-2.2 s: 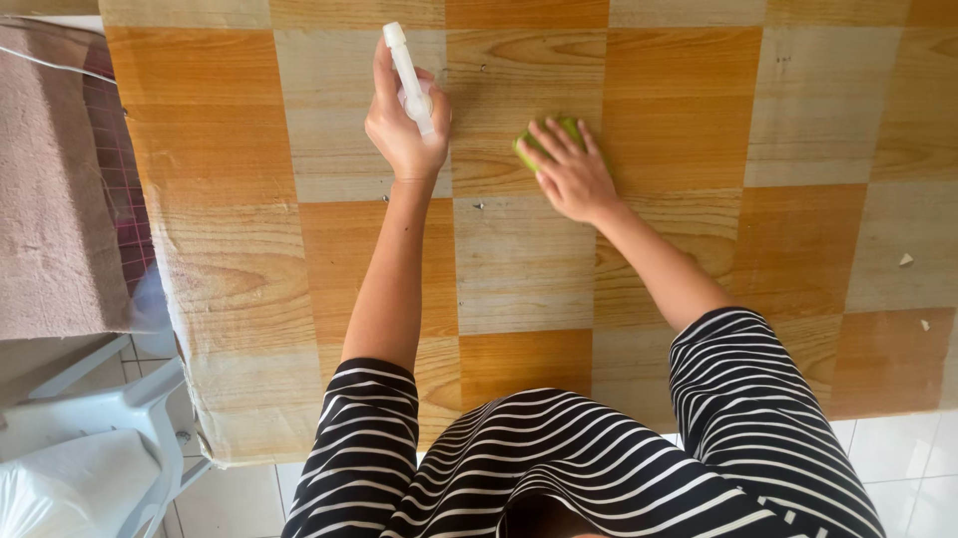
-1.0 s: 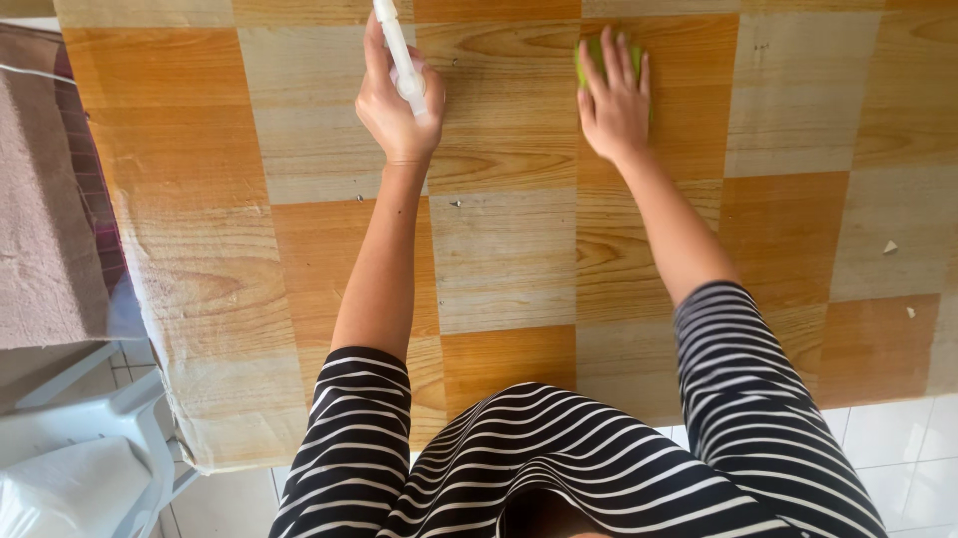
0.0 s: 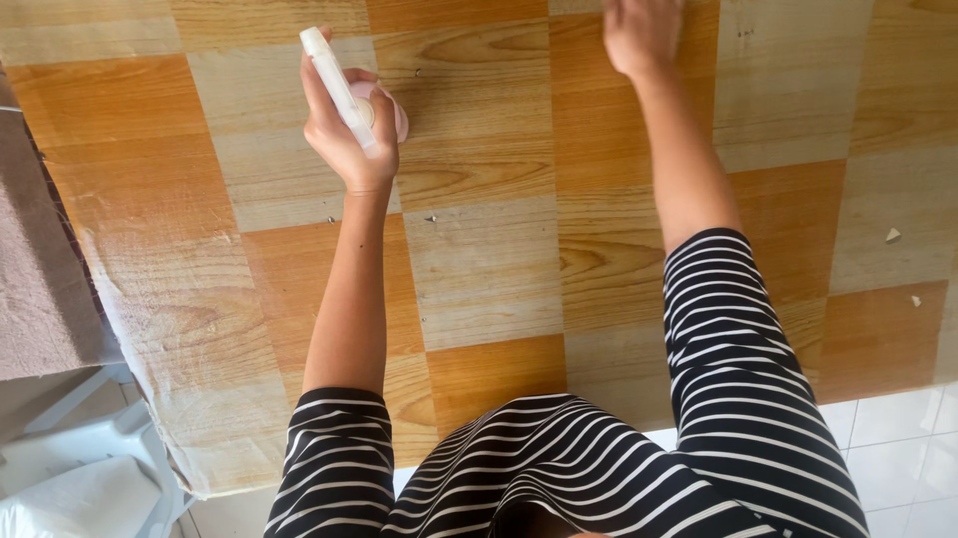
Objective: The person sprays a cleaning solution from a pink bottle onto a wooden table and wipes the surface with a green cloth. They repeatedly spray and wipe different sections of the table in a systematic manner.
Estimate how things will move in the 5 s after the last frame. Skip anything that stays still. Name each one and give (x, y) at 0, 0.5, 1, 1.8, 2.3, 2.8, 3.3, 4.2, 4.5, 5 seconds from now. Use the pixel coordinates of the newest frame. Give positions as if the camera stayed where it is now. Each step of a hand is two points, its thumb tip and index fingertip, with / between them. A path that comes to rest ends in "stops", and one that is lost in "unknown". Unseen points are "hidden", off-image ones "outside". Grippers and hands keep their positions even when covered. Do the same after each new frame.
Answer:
pink spray bottle: (362, 106) (369, 102) (386, 119) (431, 166) (476, 244) (443, 289) (421, 287) (352, 251) (344, 252) (354, 263)
green cloth: (598, 50) (597, 37) (563, 136) (510, 182) (716, 178) (715, 181) (596, 172) (428, 150) (434, 216) (608, 199)
left hand: (374, 92)/(317, 31) (384, 87)/(321, 38) (396, 103)/(346, 62) (435, 147)/(403, 99) (552, 235)/(558, 195) (512, 281)/(515, 253) (476, 269)/(468, 226) (361, 239)/(322, 202) (354, 240)/(317, 202) (363, 248)/(325, 210)

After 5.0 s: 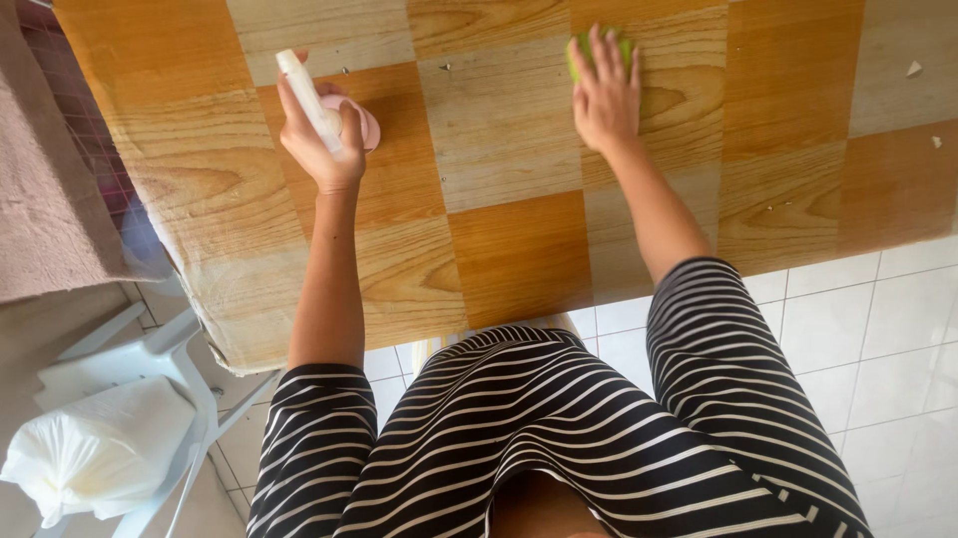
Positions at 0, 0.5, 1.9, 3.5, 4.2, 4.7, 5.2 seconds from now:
pink spray bottle: (334, 117) (378, 136) (386, 220) (194, 177) (181, 168) (194, 171) (206, 176)
green cloth: (602, 58) (509, 144) (505, 119) (309, 34) (291, 34) (366, 145) (358, 34)
left hand: (341, 100)/(295, 50) (378, 114)/(331, 69) (394, 177)/(364, 141) (208, 160)/(135, 134) (193, 150)/(120, 126) (200, 152)/(130, 132) (211, 152)/(136, 137)
right hand: (569, 81)/(569, 38) (489, 170)/(476, 133) (489, 152)/(468, 123) (294, 75)/(271, 37) (260, 64)/(248, 33) (366, 174)/(330, 151) (337, 63)/(320, 19)

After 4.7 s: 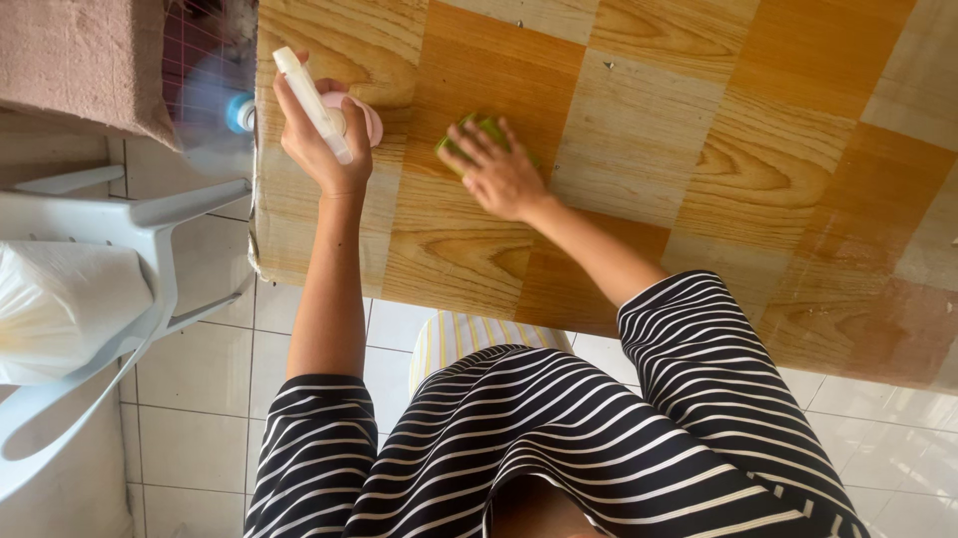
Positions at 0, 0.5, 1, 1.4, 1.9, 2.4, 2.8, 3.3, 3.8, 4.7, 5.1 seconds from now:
pink spray bottle: (334, 115) (340, 123) (351, 144) (337, 207) (309, 260) (307, 263) (363, 282) (454, 296) (486, 275) (505, 210) (501, 203)
green cloth: (474, 145) (507, 41) (481, 213) (630, 201) (495, 236) (392, 251) (483, 291) (647, 303) (651, 251) (688, 197) (759, 182)
left hand: (346, 99)/(295, 57) (354, 102)/(296, 62) (350, 122)/(284, 86) (340, 185)/(287, 154) (316, 243)/(279, 207) (304, 251)/(268, 210) (363, 269)/(333, 233) (462, 287)/(442, 254) (494, 263)/(472, 231) (545, 207)/(550, 169) (570, 204)/(568, 183)
right hand: (460, 171)/(441, 138) (475, 59)/(480, 14) (462, 240)/(451, 206) (599, 208)/(612, 176) (460, 241)/(479, 210) (360, 271)/(365, 235) (454, 304)/(455, 275) (622, 306)/(634, 282) (622, 249)/(646, 227) (657, 199)/(678, 173) (727, 184)/(756, 158)

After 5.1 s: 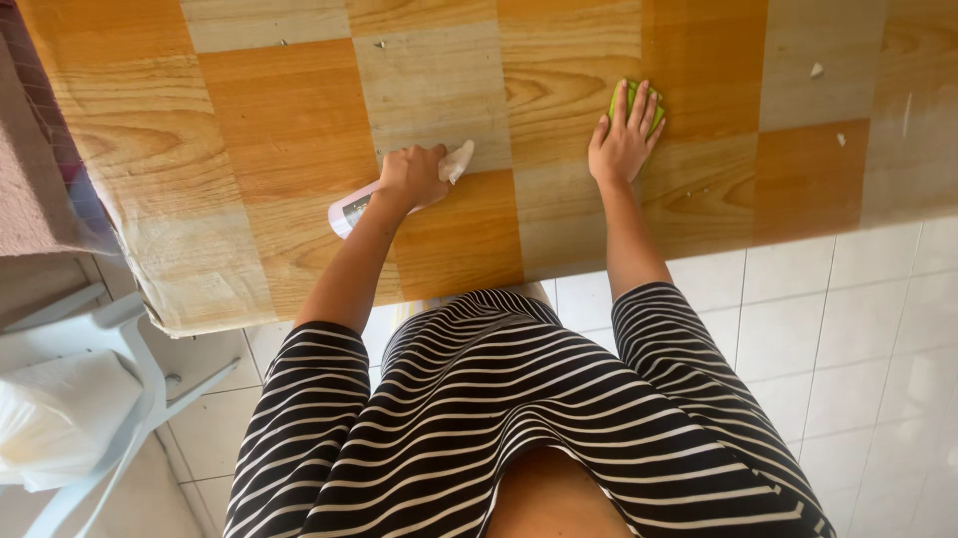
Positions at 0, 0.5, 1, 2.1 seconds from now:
pink spray bottle: (374, 200) (373, 178) (323, 99) (248, 26)
green cloth: (636, 106) (621, 49) (439, 105) (378, 117)
left hand: (444, 183)/(439, 162) (425, 150)/(409, 118) (328, 83)/(280, 42) (260, 12)/outside
right hand: (606, 118)/(625, 82) (582, 56)/(602, 23) (419, 141)/(407, 103) (380, 151)/(351, 120)

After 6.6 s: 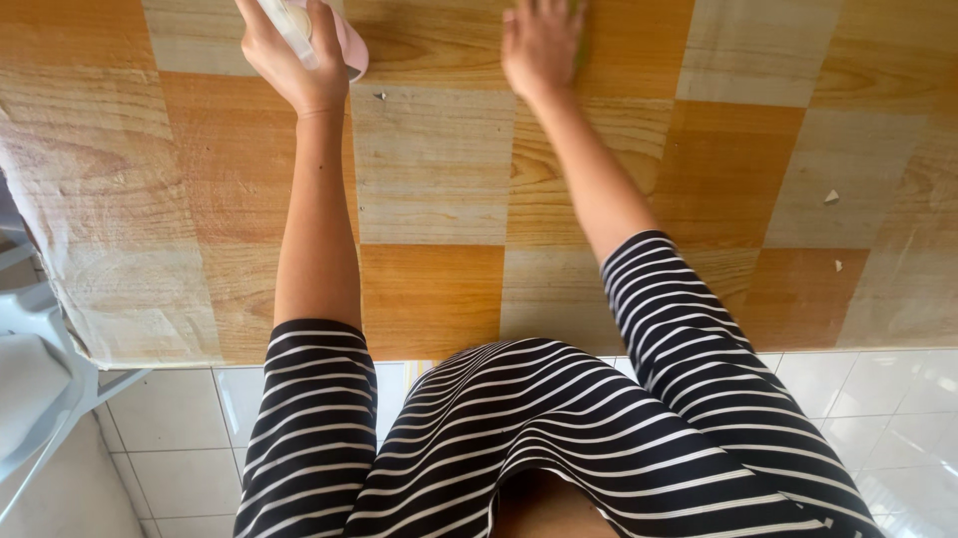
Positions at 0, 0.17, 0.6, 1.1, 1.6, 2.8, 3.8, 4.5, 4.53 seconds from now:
pink spray bottle: (322, 33) (325, 38) (317, 56) (290, 61) (231, 75) (219, 77) (291, 195) (244, 260) (240, 263)
green cloth: hidden (451, 39) (426, 145) (615, 106) (394, 111) (478, 148) (583, 213) (416, 235) (398, 238)
left hand: outside outside (300, 16)/(260, 4) (277, 24)/(213, 4) (235, 51)/(150, 13) (216, 56)/outside (284, 172)/(214, 138) (253, 245)/(197, 209) (251, 248)/(194, 210)

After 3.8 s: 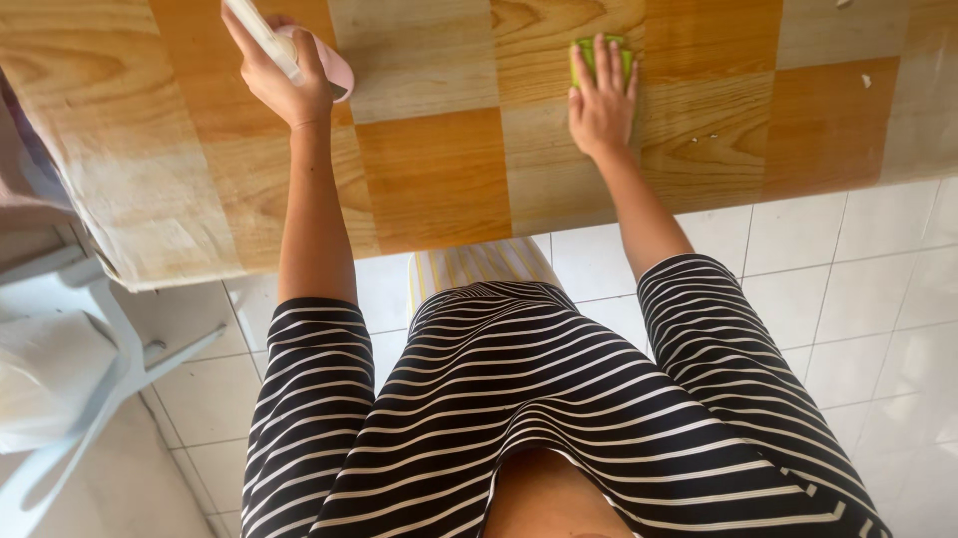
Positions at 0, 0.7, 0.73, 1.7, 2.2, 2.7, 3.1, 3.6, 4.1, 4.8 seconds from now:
pink spray bottle: (305, 58) (271, 123) (268, 125) (250, 142) (252, 146) (330, 136) (385, 102) (414, 35) outside outside
green cloth: (602, 64) (433, 110) (415, 114) (487, 144) (347, 199) (516, 160) (562, 117) outside outside outside
left hand: (295, 33)/outside (277, 109)/(221, 68) (275, 111)/(218, 68) (257, 129)/(200, 89) (256, 127)/(209, 86) (338, 129)/(303, 80) (394, 95)/(358, 43) (422, 21)/outside outside outside
right hand: (571, 83)/(575, 44) (398, 130)/(406, 93) (383, 135)/(388, 97) (452, 157)/(467, 123) (332, 230)/(316, 199) (495, 182)/(490, 152) (542, 145)/(530, 117) (537, 28)/outside outside outside

